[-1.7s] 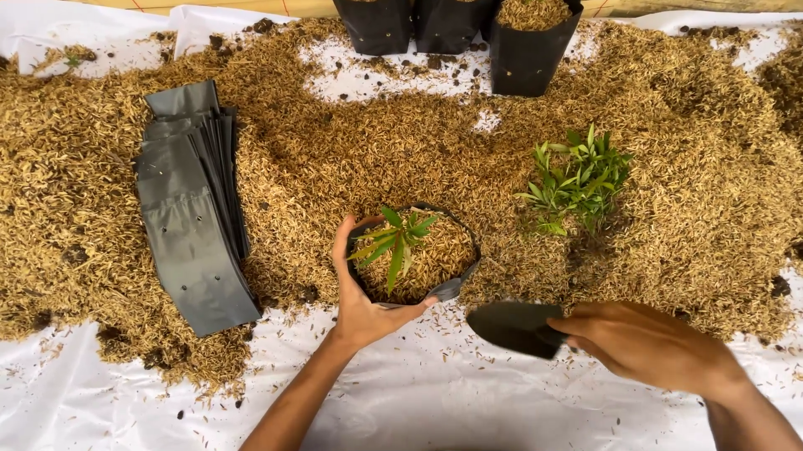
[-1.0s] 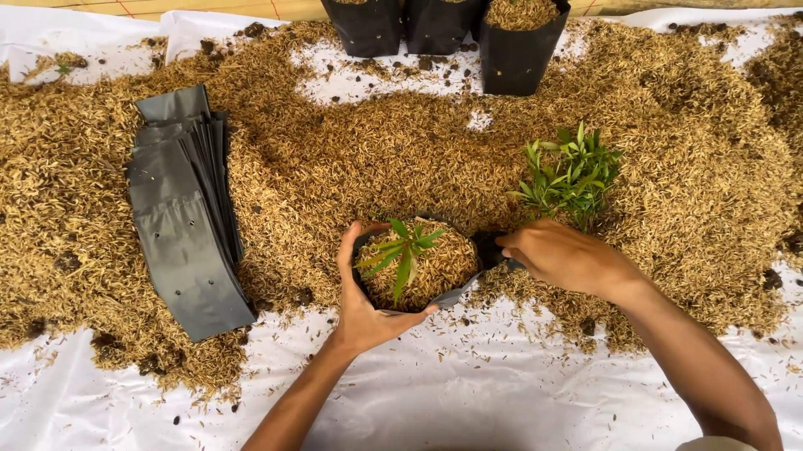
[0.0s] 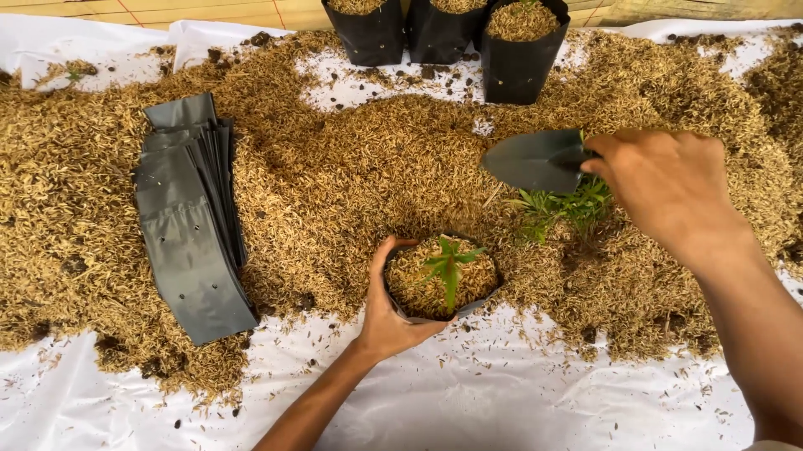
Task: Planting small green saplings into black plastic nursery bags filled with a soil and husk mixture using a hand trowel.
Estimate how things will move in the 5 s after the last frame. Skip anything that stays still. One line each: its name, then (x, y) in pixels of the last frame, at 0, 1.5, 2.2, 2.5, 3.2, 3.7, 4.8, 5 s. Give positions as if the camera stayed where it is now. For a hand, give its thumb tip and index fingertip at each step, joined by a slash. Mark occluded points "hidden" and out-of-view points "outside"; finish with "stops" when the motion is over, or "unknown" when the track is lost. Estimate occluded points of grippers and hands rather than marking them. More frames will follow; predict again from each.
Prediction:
black hand trowel: (558, 162) (561, 233) (539, 152) (510, 168) (512, 182) (503, 198) (551, 162) (572, 168)
filled black nursery bag with sapling: (440, 278) (455, 274) stops
left hand: (457, 316)/(396, 235) (463, 326)/(406, 236) (462, 325)/(408, 237) (459, 321)/(413, 238) (461, 325)/(411, 237) (461, 328)/(410, 236) (446, 322)/(414, 231) (447, 323)/(416, 231)
right hand: (596, 159)/(603, 148) (598, 225)/(598, 202) (570, 137)/(579, 127) (532, 160)/(534, 152) (536, 184)/(536, 161) (526, 179)/(530, 166) (498, 194)/(503, 160) (518, 195)/(522, 169)

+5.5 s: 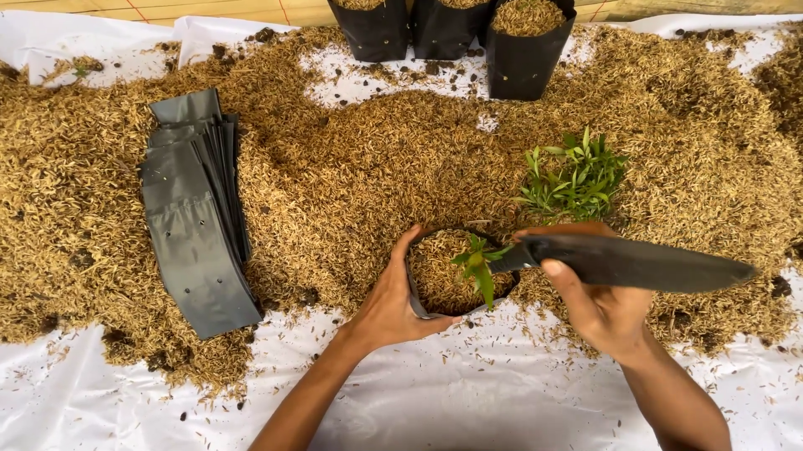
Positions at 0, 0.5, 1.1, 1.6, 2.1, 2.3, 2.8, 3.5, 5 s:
black hand trowel: (615, 262) (559, 350) (589, 342) (620, 301) (607, 271) (638, 288) (643, 246) (613, 240) (646, 219)
right hand: (545, 264)/(552, 241) (511, 316)/(536, 334) (543, 319)/(545, 323) (549, 287)/(565, 272) (530, 266)/(538, 233) (561, 278)/(578, 249) (561, 247)/(575, 225) (537, 235)/(537, 209) (545, 248)/(574, 199)

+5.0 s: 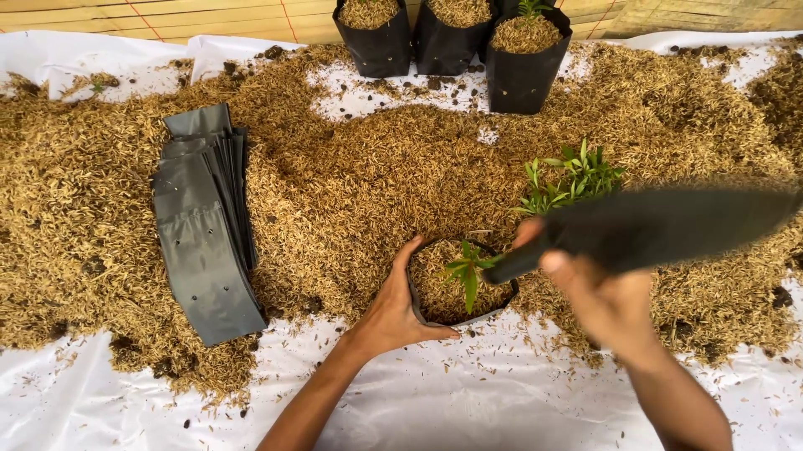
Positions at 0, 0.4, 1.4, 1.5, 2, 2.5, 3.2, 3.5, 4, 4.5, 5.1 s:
black hand trowel: (640, 229) (505, 96) (486, 134) (502, 145) (521, 111) (438, 125) (426, 127) (452, 171) (470, 173) (470, 186) (494, 187)
filled black nursery bag with sapling: (460, 282) (460, 282) (459, 281) (459, 282) (459, 283) (459, 280) (459, 281) (460, 285) (459, 284) (458, 286) (453, 253)
left hand: (456, 338)/(416, 237) (455, 332)/(418, 237) (448, 329)/(418, 242) (447, 328)/(420, 242) (453, 334)/(419, 241) (446, 328)/(423, 240) (447, 331)/(420, 243) (447, 331)/(422, 243) (450, 331)/(420, 244) (449, 336)/(414, 247) (445, 317)/(397, 201)
right hand: (543, 258)/(570, 209) (532, 113)/(533, 98) (510, 131)/(510, 129) (530, 141)/(531, 138) (557, 114)/(563, 106) (458, 131)/(448, 124) (442, 129)/(433, 123) (485, 169)/(468, 164) (521, 194)/(489, 176) (499, 215)/(486, 191) (548, 264)/(508, 213)

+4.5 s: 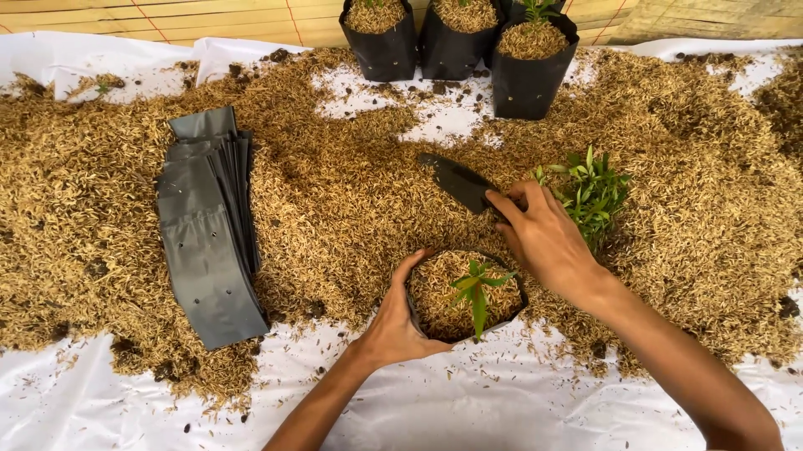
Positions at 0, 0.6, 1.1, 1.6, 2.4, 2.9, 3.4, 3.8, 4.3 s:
black hand trowel: (477, 193) (501, 194) (501, 194) (501, 194) (501, 194) (501, 194) (501, 194) (501, 194) (482, 191)
filled black nursery bag with sapling: (464, 296) (464, 263) (507, 133) (506, 31) (480, 54) (479, 59) (481, 62) (484, 51) (468, 66)
left hand: (455, 345)/(420, 255) (452, 327)/(404, 209) (489, 211)/(443, 78) (503, 99)/outside (472, 102)/(445, 33) (475, 108)/(450, 43) (467, 120)/(439, 63) (439, 110)/(429, 61) (266, 191)/(257, 180)
right hand: (506, 222)/(493, 198) (557, 274)/(517, 222) (497, 225)/(526, 132) (493, 113)/(521, 69) (478, 107)/(523, 59) (484, 113)/(519, 63) (492, 106)/(524, 52) (497, 110)/(536, 36) (503, 214)/(501, 197)

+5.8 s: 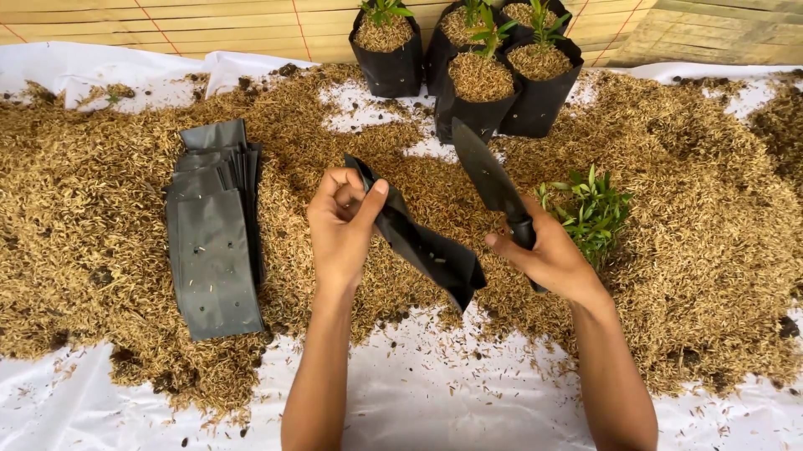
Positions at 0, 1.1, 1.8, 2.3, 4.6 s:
black hand trowel: (501, 194) (597, 163) (588, 186) (597, 184) (492, 199)
empty black nursery bag: (420, 243) (489, 260) (506, 272) (505, 271) (441, 306)
left hand: (381, 183)/(369, 188) (454, 247)/(434, 243) (457, 281)/(467, 270) (427, 261)/(437, 243) (494, 338)/(473, 322)
right hand: (495, 238)/(493, 212) (551, 245)/(561, 216) (559, 288)/(588, 191) (566, 293)/(588, 203) (514, 223)/(509, 215)

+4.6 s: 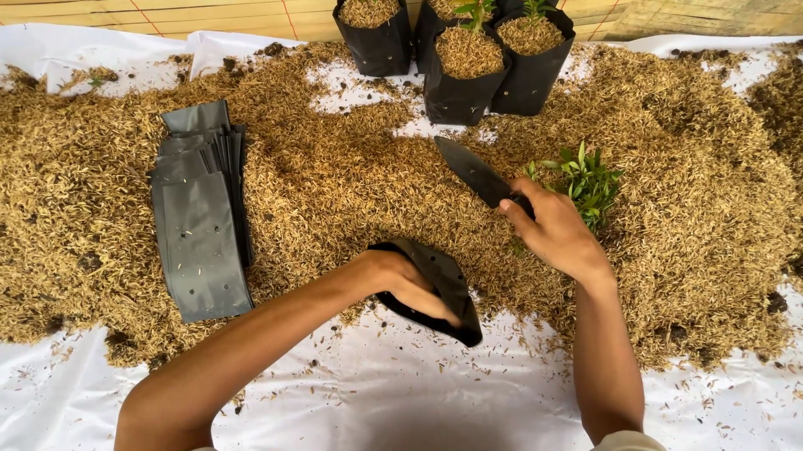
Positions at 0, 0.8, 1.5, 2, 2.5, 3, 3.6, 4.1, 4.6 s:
black hand trowel: (487, 183) (492, 178) (432, 116) (401, 103) (395, 129) (457, 115) (519, 145) (521, 194) (482, 226)
empty black nursery bag: (430, 291) (457, 289) (427, 280) (414, 278) (420, 280) (426, 292) (452, 278) (453, 282) (446, 278)
left hand: (485, 323)/(467, 307) (460, 284)/(448, 292) (374, 287)/(387, 286) (399, 329)/(379, 272) (412, 331)/(384, 280) (425, 327)/(405, 280) (435, 256)/(437, 240) (421, 246)/(432, 228) (420, 252)/(426, 227)
right hand: (509, 207)/(503, 199) (518, 202)/(510, 201) (461, 134)/(462, 119) (442, 120)/(434, 99) (410, 135)/(409, 128) (478, 123)/(477, 117) (548, 143)/(542, 139) (556, 187)/(543, 181) (547, 193)/(549, 193)

